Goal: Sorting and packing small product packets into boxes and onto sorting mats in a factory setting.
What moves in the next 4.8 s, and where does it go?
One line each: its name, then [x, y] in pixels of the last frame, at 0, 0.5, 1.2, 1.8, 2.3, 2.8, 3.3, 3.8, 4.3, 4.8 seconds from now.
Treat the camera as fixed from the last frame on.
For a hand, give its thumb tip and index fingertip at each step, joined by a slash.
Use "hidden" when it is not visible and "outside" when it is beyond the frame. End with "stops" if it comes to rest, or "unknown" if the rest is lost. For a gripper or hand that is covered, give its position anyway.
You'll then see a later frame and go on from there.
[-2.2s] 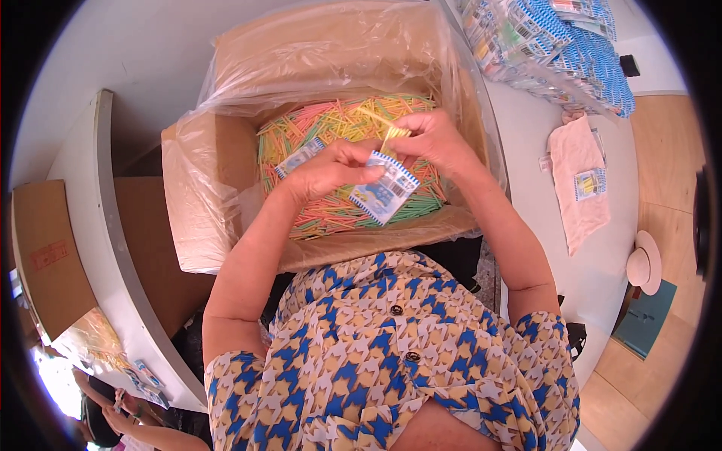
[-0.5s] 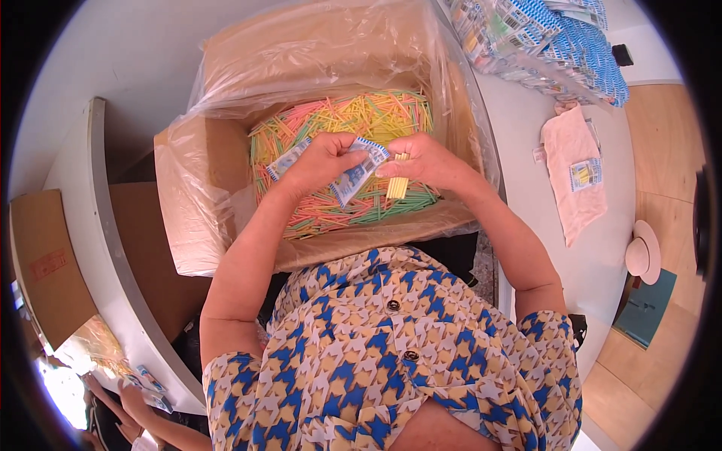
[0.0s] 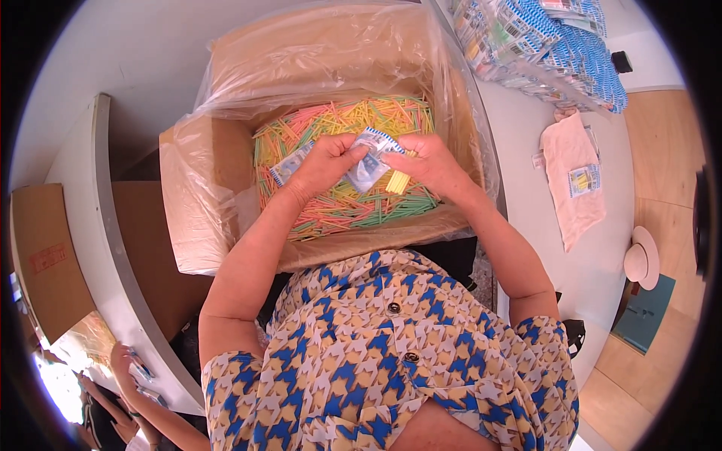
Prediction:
small blue and white plastic packet: [370, 158] [374, 158] [371, 155] [587, 181] stops
small blue and white plastic packet: hidden hidden hidden hidden [308, 155] [319, 140] [333, 122] [333, 124] [366, 177] [373, 179]
bunch of yellow sticks: [400, 174] [409, 147] hidden hidden hidden hidden hidden hidden hidden hidden
left hand: [367, 151]/[373, 154] [370, 162]/[377, 153] [358, 157]/[360, 159] [309, 165]/[302, 133] [309, 146]/[309, 145] [324, 120]/[324, 125] [337, 114]/[342, 113] [339, 120]/[344, 118] [369, 170]/[374, 164] [375, 173]/[378, 171]
right hand: [387, 158]/[394, 163] [392, 124]/[407, 136] [385, 154]/[388, 137] [590, 176]/[602, 171] [399, 156]/[396, 137] [337, 131]/[339, 109] [401, 152]/[401, 150] [399, 150]/[394, 149] [389, 142]/[389, 140] [357, 136]/[372, 123]

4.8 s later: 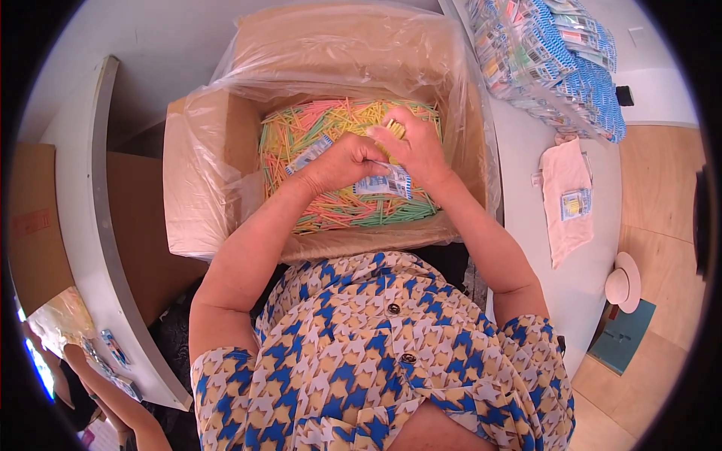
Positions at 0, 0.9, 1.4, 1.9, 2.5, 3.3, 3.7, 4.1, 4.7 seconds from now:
small blue and white plastic packet: [384, 180] [382, 151] [382, 152] [388, 151] [437, 147] [575, 204] stops
small blue and white plastic packet: hidden hidden hidden hidden hidden [314, 156] [340, 130] [347, 123] [349, 127]
bunch of yellow sticks: [393, 133] [420, 141] [409, 133] [410, 126] [427, 154] hidden hidden hidden hidden
left hand: [383, 175]/[385, 173] [374, 151]/[378, 146] [375, 151]/[378, 147] [375, 153]/[380, 152] [354, 153]/[355, 148] [311, 146]/[305, 141] [337, 127]/[341, 121] [337, 119]/[340, 105] [338, 123]/[340, 109]
right hand: [372, 136]/[386, 126] [410, 119]/[412, 131] [397, 115]/[412, 123] [394, 116]/[410, 120] [449, 149]/[455, 131] [481, 159]/[484, 143] [366, 143]/[366, 130] [395, 212]/[386, 198] [381, 210]/[379, 205]

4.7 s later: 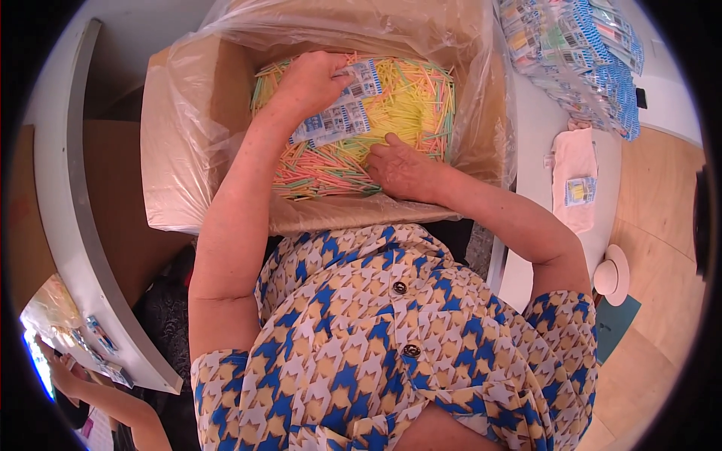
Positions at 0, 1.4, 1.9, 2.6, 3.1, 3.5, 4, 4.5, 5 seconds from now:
small blue and white plastic packet: [354, 83] [349, 73] [336, 51] [331, 43] [335, 50] [327, 43] [356, 54] [390, 67] [388, 62]
bunch of green and yellow sticks: hidden hidden [337, 174] [385, 69] [378, 72] [352, 150] [438, 91] [447, 45] [405, 50]
left hand: [344, 77]/[346, 63] [343, 70]/[339, 65] [329, 50]/[320, 50] [319, 41]/[312, 44] [324, 45]/[321, 48] [317, 38]/[315, 41] [347, 44]/[357, 52] [379, 73]/[384, 66] [381, 65]/[388, 69]
right hand: [383, 176]/[381, 171] [350, 178]/[348, 170] [332, 175]/[332, 177] [366, 55]/[369, 63] [353, 47]/[358, 60] [326, 122]/[342, 145] [417, 66]/[422, 91] [425, 17]/[428, 36] [403, 22]/[401, 29]

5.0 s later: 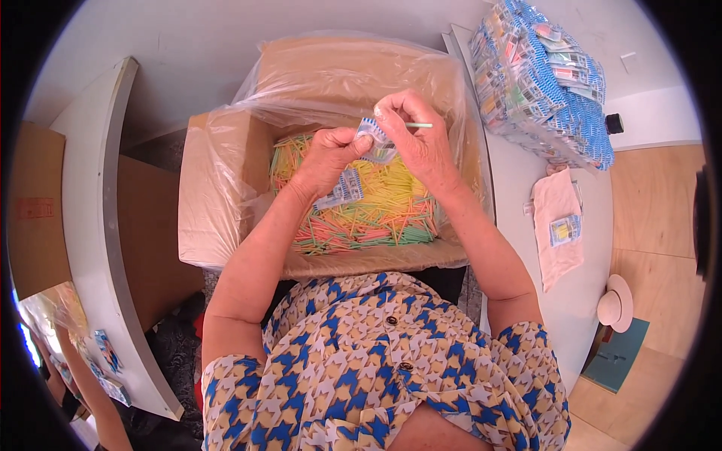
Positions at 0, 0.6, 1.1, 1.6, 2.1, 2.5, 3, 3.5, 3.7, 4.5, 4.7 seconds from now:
small blue and white plastic packet: [377, 141] [379, 164] [384, 157] [460, 185] [566, 228] stops
small blue and white plastic packet: hidden hidden hidden hidden hidden [329, 181] [335, 172] [330, 171] [328, 173] [380, 201] [383, 201]
bunch of green and yellow sticks: [387, 133] [380, 168] [382, 164] [455, 190] hidden hidden hidden hidden hidden hidden hidden
bunch of yellow sticks: hidden hidden hidden hidden hidden hidden hidden [409, 154] [416, 154] [390, 159] [396, 156]
left hand: [372, 143]/[379, 145] [377, 157]/[384, 158] [374, 153]/[382, 158] [338, 157]/[340, 151] [316, 189]/[312, 152] [313, 175]/[310, 166] [326, 156]/[324, 147] [323, 158]/[322, 150] [321, 162]/[320, 152] [379, 194]/[382, 188] [382, 189]/[385, 185]
right hand: [384, 111]/[384, 116] [383, 126]/[376, 117] [396, 132]/[399, 129] [475, 180]/[478, 164] [573, 220]/[581, 211] [404, 183]/[403, 183] [399, 176]/[398, 175] [404, 160]/[407, 154] [407, 158]/[409, 156] [382, 158]/[386, 154] [376, 152]/[384, 156]

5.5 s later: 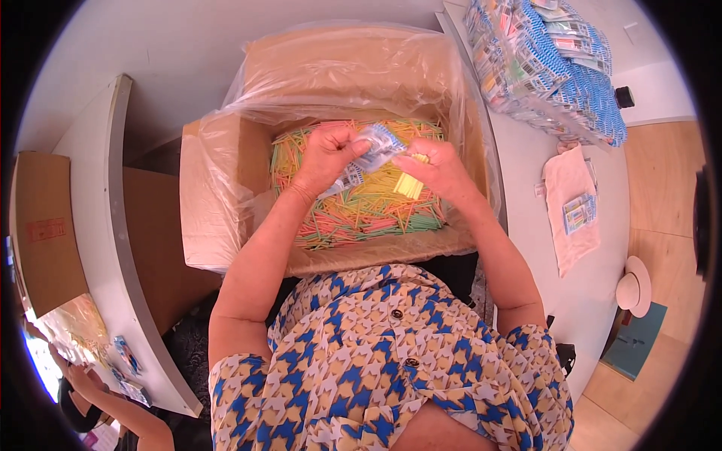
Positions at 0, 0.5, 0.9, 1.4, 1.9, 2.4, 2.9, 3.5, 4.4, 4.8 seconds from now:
small blue and white plastic packet: [377, 148] [388, 159] [384, 154] [387, 146] [362, 123] [377, 142] [580, 216] stops
small blue and white plastic packet: [343, 182] [343, 182] [343, 182] [343, 182] [343, 182] [343, 182] [343, 182] [336, 159] [340, 125] [342, 126]
bunch of yellow sticks: [412, 177] [420, 147] [398, 136] [396, 150] [361, 133] [373, 151] hidden hidden hidden hidden
left hand: [366, 148]/[370, 148] [377, 164]/[382, 158] [378, 155]/[385, 152] [376, 146]/[386, 148] [351, 118]/[364, 119] [356, 143]/[362, 138] [320, 180]/[317, 145] [318, 161]/[315, 157] [346, 125]/[350, 118] [350, 125]/[354, 120]
right hand: [398, 162]/[399, 162] [403, 123]/[411, 135] [373, 129]/[393, 125] [386, 114]/[393, 100] [400, 130]/[405, 135] [408, 145]/[408, 133] [588, 216]/[595, 210] [385, 163]/[387, 158] [442, 162]/[437, 162] [435, 166]/[433, 163]

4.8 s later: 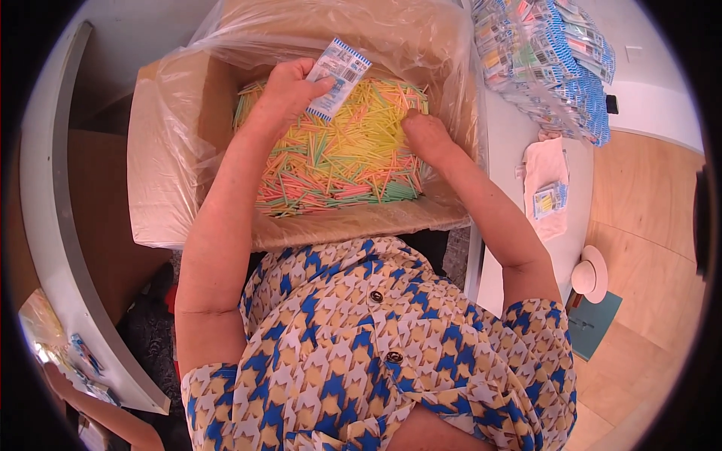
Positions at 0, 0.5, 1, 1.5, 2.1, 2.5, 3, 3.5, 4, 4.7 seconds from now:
small blue and white plastic packet: [335, 79] [346, 92] [387, 165] [381, 163] [384, 120] [388, 120] [393, 118] [542, 194] [552, 198] [552, 198]
bunch of yellow sticks: hidden hidden [388, 120] [374, 109] [425, 122] [408, 99] hidden hidden hidden hidden
left hand: [333, 81]/[338, 76] [342, 91]/[347, 87] [377, 159]/[384, 155] [375, 152]/[377, 151] [365, 124]/[374, 117] [370, 127]/[377, 120] [365, 121]/[369, 122] [277, 135]/[275, 108] [287, 127]/[278, 112] [307, 91]/[280, 94]
right hand: [413, 135]/[410, 131] [410, 134]/[406, 134] [386, 120]/[382, 117] [357, 107]/[371, 104] [408, 90]/[419, 104] [397, 73]/[414, 86] [401, 108]/[407, 92] [551, 199]/[556, 192] [506, 154]/[513, 143] [327, 157]/[314, 147]

